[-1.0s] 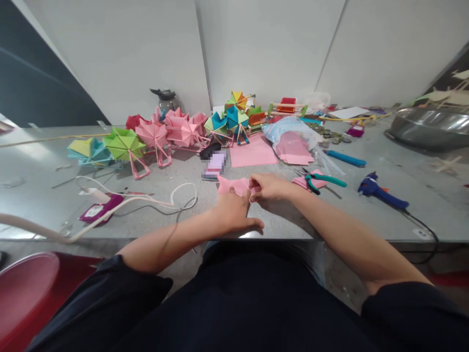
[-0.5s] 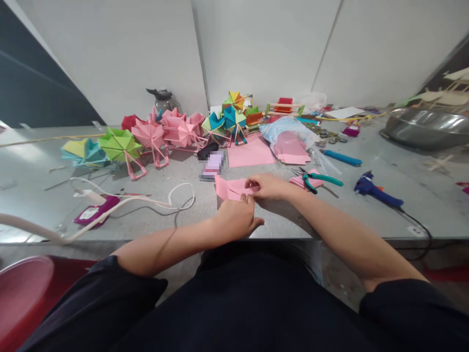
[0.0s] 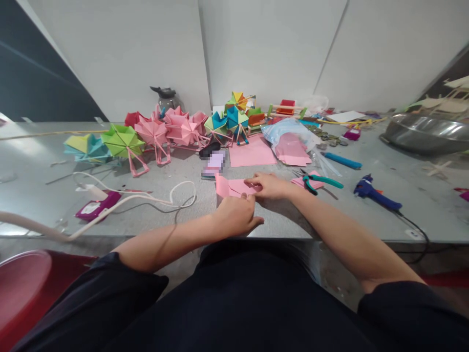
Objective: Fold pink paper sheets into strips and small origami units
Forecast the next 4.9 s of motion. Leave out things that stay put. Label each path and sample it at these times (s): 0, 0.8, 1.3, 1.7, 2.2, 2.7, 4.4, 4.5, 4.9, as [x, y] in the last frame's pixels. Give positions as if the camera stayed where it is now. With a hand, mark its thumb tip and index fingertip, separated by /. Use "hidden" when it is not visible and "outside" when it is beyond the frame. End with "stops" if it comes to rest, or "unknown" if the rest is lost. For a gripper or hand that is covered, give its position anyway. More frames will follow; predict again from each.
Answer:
partly folded pink paper sheet: [234, 190] [235, 189] [236, 189] [239, 189] [238, 184] [250, 159] [249, 194] [248, 195] [246, 200]
left hand: [263, 219]/[249, 201] [262, 220]/[251, 200] [261, 220]/[251, 200] [259, 222]/[253, 201] [256, 207]/[245, 201] [236, 175]/[235, 180] [242, 217]/[243, 215] [243, 218]/[242, 217] [250, 223]/[248, 193]
right hand: [249, 196]/[244, 185] [248, 198]/[248, 191] [252, 198]/[245, 176] [266, 183]/[258, 176] [256, 193]/[262, 197] [264, 160]/[262, 149] unknown

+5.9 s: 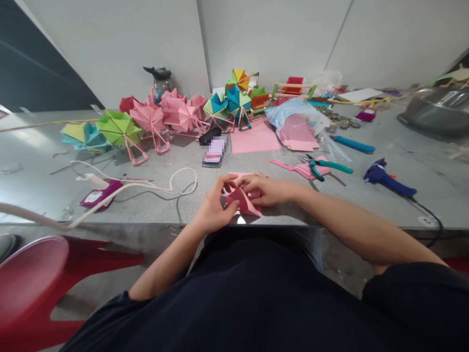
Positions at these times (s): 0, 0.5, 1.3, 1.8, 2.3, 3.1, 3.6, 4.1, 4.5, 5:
left hand: [238, 202]/[240, 181] [241, 205]/[242, 206] [239, 201]/[239, 188] [240, 199]/[235, 204] [243, 242]/[243, 210] [240, 243]/[248, 219] [233, 233]/[234, 216] [241, 230]/[242, 217] [243, 239]/[246, 218] [243, 240]/[248, 217]
right hand: [248, 206]/[244, 208] [253, 207]/[253, 208] [256, 217]/[261, 205] [253, 218]/[258, 206] [254, 217]/[259, 205] [258, 223]/[255, 211] [258, 223]/[255, 212] [256, 222]/[257, 209] [249, 217]/[257, 207] [247, 209]/[248, 200]

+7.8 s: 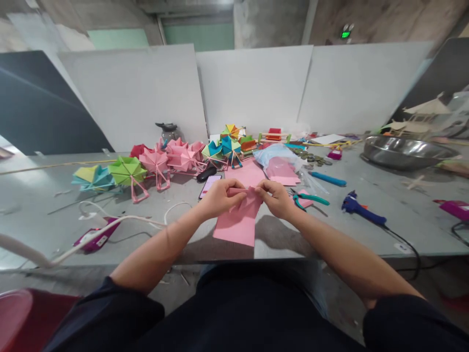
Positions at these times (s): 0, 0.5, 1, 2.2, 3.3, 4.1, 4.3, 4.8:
partly folded pink paper sheet: [239, 215] [242, 224] [244, 219] [246, 211] [243, 219] [249, 221] [248, 219] [249, 207]
left hand: [247, 196]/[245, 195] [250, 205]/[241, 214] [250, 201]/[244, 212] [246, 199]/[249, 204] [250, 199]/[240, 213] [250, 207]/[242, 216] [249, 210]/[241, 215] [248, 206]/[242, 208]
right hand: [252, 188]/[259, 197] [248, 193]/[253, 200] [252, 189]/[255, 197] [247, 196]/[253, 187] [248, 193]/[252, 196] [247, 192]/[251, 198] [248, 192]/[251, 197] [250, 193]/[252, 184]

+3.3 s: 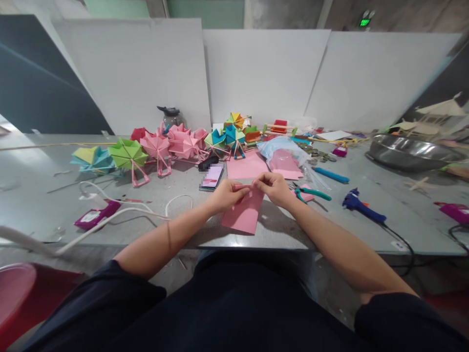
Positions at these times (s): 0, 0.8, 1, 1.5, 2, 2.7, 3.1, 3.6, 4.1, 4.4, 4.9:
partly folded pink paper sheet: [243, 208] [250, 211] [249, 209] [251, 198] [252, 197] [249, 209] [249, 206] [250, 204] [248, 203] [247, 201] [244, 185]
left hand: [252, 190]/[241, 202] [251, 198]/[243, 206] [250, 200]/[242, 205] [250, 196]/[244, 198] [250, 198]/[243, 199] [248, 206]/[242, 206] [250, 200]/[238, 204] [249, 203]/[240, 205] [246, 203]/[245, 201] [245, 201]/[242, 199] [244, 183]/[246, 176]
right hand: [250, 183]/[254, 186] [249, 183]/[253, 188] [250, 183]/[253, 188] [253, 183]/[255, 175] [257, 175]/[258, 179] [252, 193]/[261, 194] [252, 181]/[255, 186] [255, 181]/[263, 188] [258, 181]/[273, 187] [260, 178]/[270, 184] [260, 184]/[250, 183]

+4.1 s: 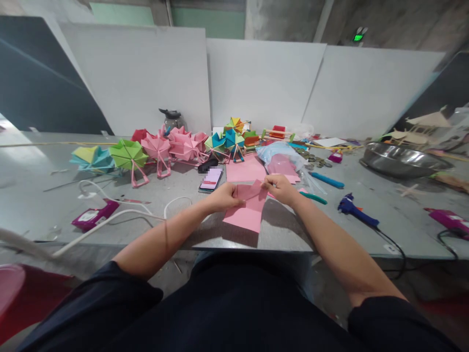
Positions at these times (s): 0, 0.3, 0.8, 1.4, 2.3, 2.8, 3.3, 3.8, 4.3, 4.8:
partly folded pink paper sheet: [246, 205] [245, 203] [243, 188] [243, 182] [245, 199] [245, 200] [243, 203] [238, 208] [237, 210] [235, 211]
left hand: [245, 205]/[244, 203] [243, 203]/[241, 201] [244, 185]/[245, 179] [243, 186]/[239, 177] [241, 201]/[247, 196] [245, 198]/[244, 197] [246, 223]/[245, 217] [247, 246]/[245, 226] [248, 254]/[246, 228] [248, 254]/[247, 228]
right hand: [257, 184]/[271, 190] [258, 180]/[268, 187] [258, 187]/[249, 186] [253, 183]/[248, 188] [256, 187]/[258, 176] [252, 193]/[258, 191] [248, 205]/[256, 207] [249, 210]/[253, 209] [247, 209]/[241, 190] [249, 222]/[239, 208]

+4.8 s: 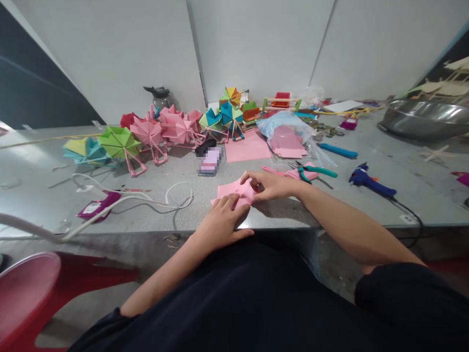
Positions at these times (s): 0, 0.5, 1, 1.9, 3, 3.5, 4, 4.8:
left hand: [252, 233]/[250, 208] [252, 233]/[250, 209] [251, 234]/[250, 206] [251, 233]/[251, 207] [224, 201]/[231, 198] [223, 203]/[230, 203] [224, 204]/[233, 200] [243, 215]/[237, 204]

